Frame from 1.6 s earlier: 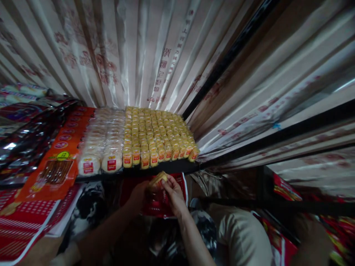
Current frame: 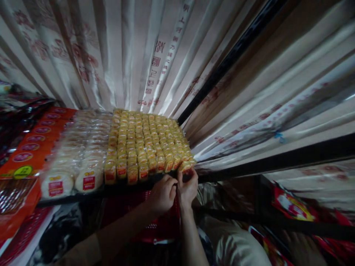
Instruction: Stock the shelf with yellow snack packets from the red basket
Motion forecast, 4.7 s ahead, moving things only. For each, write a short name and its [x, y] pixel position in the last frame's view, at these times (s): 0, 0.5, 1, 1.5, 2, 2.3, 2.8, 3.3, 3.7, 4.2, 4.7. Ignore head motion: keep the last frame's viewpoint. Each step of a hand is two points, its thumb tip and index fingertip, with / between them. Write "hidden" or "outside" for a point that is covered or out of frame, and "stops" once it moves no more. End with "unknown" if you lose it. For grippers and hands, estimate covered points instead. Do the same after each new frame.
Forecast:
left hand: [174, 187]/[179, 184] [151, 212]/[158, 215] [141, 215]/[149, 215] [129, 220]/[138, 214] [130, 213]/[137, 212] [121, 205]/[130, 198] [117, 189]/[125, 181] [173, 143]/[173, 135] [179, 140]/[176, 133] [182, 139]/[178, 132] [166, 128]/[162, 122]
right hand: [182, 171]/[191, 168] [181, 172]/[183, 169] [181, 173]/[186, 169] [187, 163]/[197, 159] unknown

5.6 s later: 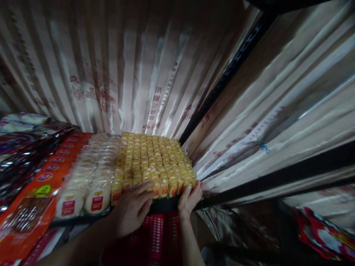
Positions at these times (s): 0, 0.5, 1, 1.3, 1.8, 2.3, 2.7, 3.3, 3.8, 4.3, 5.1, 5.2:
yellow snack packet: [138, 196] [138, 196] [138, 196] [138, 196] [138, 196] [138, 196] [138, 196] [138, 196] [140, 190] [165, 199] [177, 191] [177, 191]
left hand: [149, 196]/[156, 191] [115, 246]/[125, 239] [110, 262]/[122, 256] outside/[104, 259] [106, 244]/[118, 235] [126, 222]/[135, 207] [125, 227]/[135, 213] [125, 229]/[136, 217] [125, 231]/[135, 221] [145, 229]/[154, 219] [165, 229]/[171, 217] [163, 230]/[170, 218]
right hand: [189, 188]/[200, 180] [149, 208]/[145, 198] [144, 203]/[152, 190] [142, 204]/[150, 190] [142, 202]/[150, 190] [141, 200]/[151, 190] [144, 205]/[149, 194] [140, 202]/[147, 190] [137, 204]/[147, 188] [161, 211]/[171, 198] [175, 202]/[179, 196] [175, 202]/[179, 196]

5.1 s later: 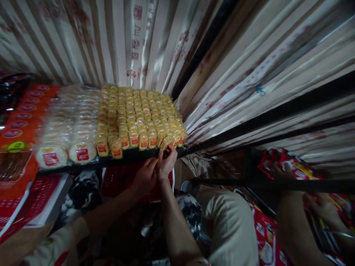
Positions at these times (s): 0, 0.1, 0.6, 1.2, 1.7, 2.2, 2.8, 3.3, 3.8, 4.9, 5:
yellow snack packet: [116, 149] [116, 149] [116, 149] [113, 150] [116, 149] [122, 152] [124, 154] [154, 146] [155, 143] stops
left hand: [154, 170]/[160, 161] [152, 170]/[159, 162] [116, 169]/[122, 161] [114, 157]/[109, 148] [120, 152]/[110, 141] [119, 155]/[115, 144] [125, 156]/[117, 145] [153, 151]/[151, 144] [153, 148]/[151, 138] [155, 154]/[158, 144] [155, 154]/[158, 144]
right hand: [164, 150]/[169, 146] [164, 150]/[169, 146] [164, 152]/[168, 148] [155, 160]/[156, 157] [154, 174]/[151, 168] [152, 176]/[149, 169] [143, 176]/[139, 168] [167, 167]/[167, 158] [171, 154]/[176, 145] [171, 146]/[181, 139] [173, 145]/[182, 138]

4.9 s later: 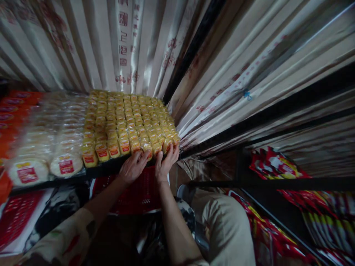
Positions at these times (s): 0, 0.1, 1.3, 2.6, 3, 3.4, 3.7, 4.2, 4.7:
left hand: [146, 161]/[149, 151] [146, 161]/[149, 151] [138, 161]/[139, 151] [138, 175]/[149, 166] [138, 173]/[150, 162] [135, 176]/[146, 167] [110, 184]/[122, 174] [104, 182]/[109, 169] [104, 177]/[114, 164]

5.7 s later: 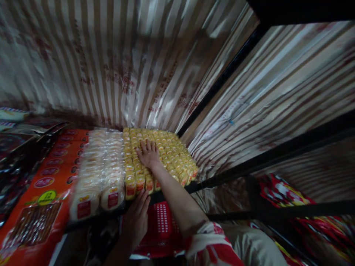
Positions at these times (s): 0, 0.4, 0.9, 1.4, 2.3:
left hand: [141, 210]/[151, 197] [142, 210]/[150, 198] [139, 225]/[146, 216] outside outside
right hand: [137, 148]/[142, 140] [131, 154]/[135, 145] [159, 172]/[157, 160] [161, 248]/[156, 231] outside

